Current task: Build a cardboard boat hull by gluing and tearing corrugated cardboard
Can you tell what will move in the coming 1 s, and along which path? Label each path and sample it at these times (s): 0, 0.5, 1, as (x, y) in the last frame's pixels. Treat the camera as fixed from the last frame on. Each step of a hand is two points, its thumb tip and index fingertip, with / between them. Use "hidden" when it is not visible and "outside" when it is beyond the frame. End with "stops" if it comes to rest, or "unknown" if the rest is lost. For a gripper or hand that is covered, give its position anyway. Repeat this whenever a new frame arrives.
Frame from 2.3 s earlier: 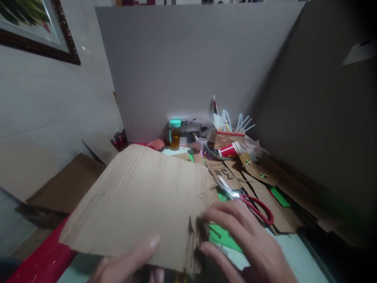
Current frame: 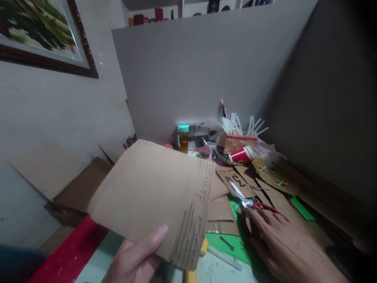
corrugated cardboard sheet with torn edge: (156, 200) (147, 193) (137, 184)
right hand: (255, 227)/(245, 216) (266, 214)/(258, 212) (263, 215)/(257, 208)

